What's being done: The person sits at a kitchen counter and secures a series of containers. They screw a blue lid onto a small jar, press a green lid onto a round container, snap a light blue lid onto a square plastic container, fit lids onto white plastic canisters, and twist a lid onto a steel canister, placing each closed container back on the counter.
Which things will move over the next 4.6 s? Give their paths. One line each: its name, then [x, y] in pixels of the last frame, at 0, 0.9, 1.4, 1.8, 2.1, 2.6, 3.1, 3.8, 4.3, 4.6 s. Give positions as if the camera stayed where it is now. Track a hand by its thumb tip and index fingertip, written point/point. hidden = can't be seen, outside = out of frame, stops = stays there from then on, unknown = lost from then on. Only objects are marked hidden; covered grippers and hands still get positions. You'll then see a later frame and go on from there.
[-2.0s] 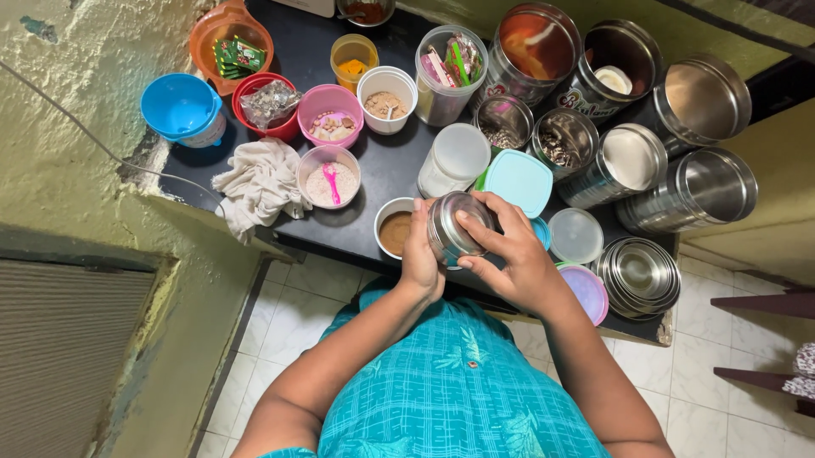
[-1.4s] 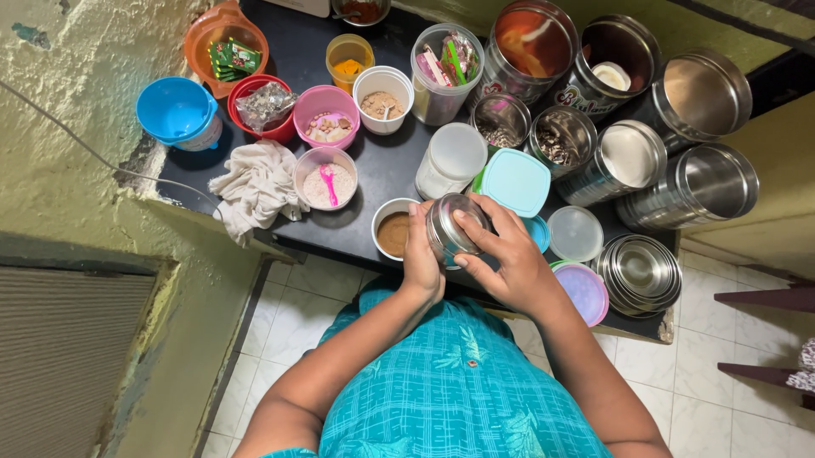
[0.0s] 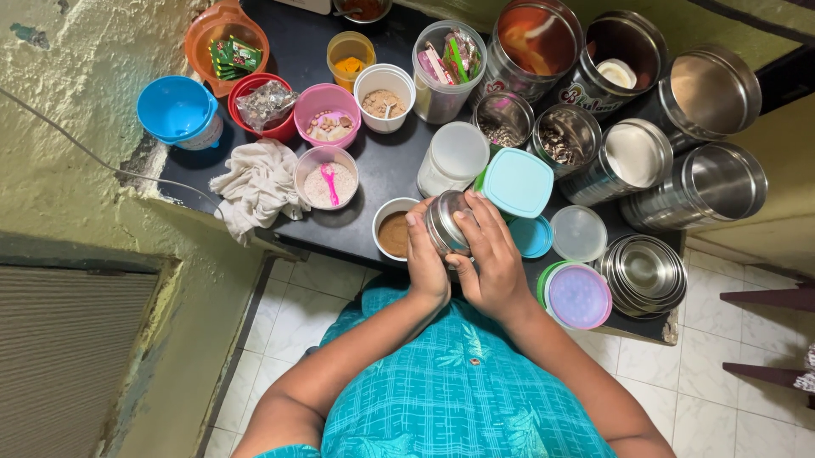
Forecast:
small round steel tin: [450, 224] [456, 226] [468, 229] [464, 230] [476, 240] [484, 243] [483, 243] [463, 232] stops
left hand: [407, 215]/[440, 200] [415, 214]/[440, 199] [420, 216]/[450, 201] [421, 219]/[447, 202] [445, 239]/[457, 206] [461, 252]/[469, 213] [466, 249]/[471, 214] [427, 220]/[444, 201] stops

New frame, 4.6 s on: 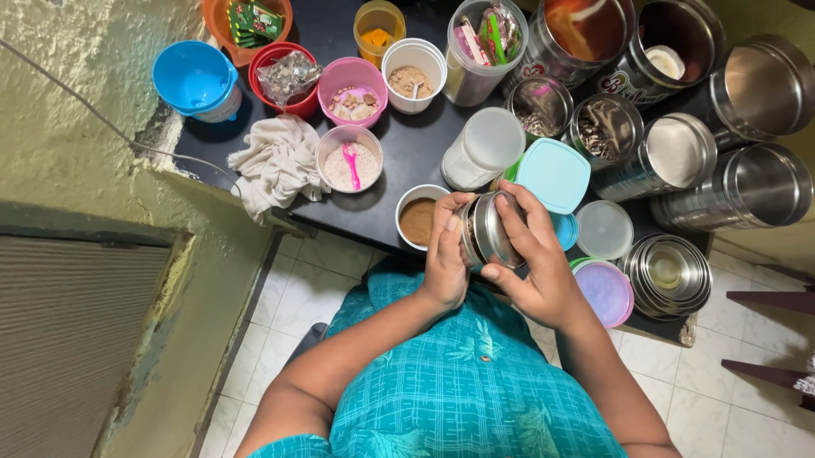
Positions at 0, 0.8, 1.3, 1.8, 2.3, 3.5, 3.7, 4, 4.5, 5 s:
small round steel tin: [490, 232] [487, 233] [492, 243] [484, 231] [471, 221] [432, 217] stops
small translucent round lid: hidden hidden hidden hidden hidden [475, 233] [480, 250] [456, 239] [424, 222] [428, 228]
left hand: [452, 216]/[469, 197] [455, 220]/[470, 200] [465, 233]/[479, 208] [455, 215]/[471, 197] [448, 198]/[465, 179] [400, 232]/[389, 201] [386, 227]/[382, 206] [380, 209]/[384, 195] [408, 212]/[404, 190] [396, 210]/[406, 199]
right hand: [477, 274]/[494, 201] [469, 278]/[491, 203] [468, 292]/[497, 213] [466, 274]/[488, 201] [464, 264]/[479, 185] [468, 282]/[471, 260] [485, 281]/[488, 274] [492, 229]/[489, 222] [447, 200]/[447, 203] [417, 222]/[407, 197]

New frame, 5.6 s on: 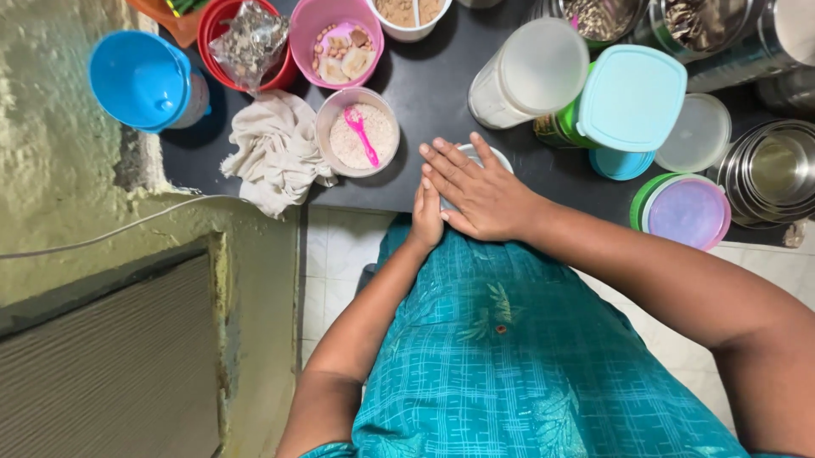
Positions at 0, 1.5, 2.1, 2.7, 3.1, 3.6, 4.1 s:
small white plastic tub: [474, 178] [485, 199] [502, 189] [534, 187] [521, 172] stops
small translucent round lid: [475, 176] [484, 197] [502, 187] [537, 188] [523, 175] stops
larger translucent round lid: [693, 132] [693, 132] [729, 138] [798, 182] [499, 211] [396, 124] [374, 127]
left hand: [425, 177]/[446, 150] [463, 193]/[471, 166] [540, 229]/[531, 183] [554, 240]/[552, 198] [489, 233]/[483, 215] [332, 150]/[315, 129] [343, 139]/[320, 121]
right hand: [445, 214]/[427, 167] [536, 204]/[528, 192] [691, 175]/[697, 165] outside [560, 203]/[549, 171] [430, 126]/[421, 76] [405, 125]/[391, 81]

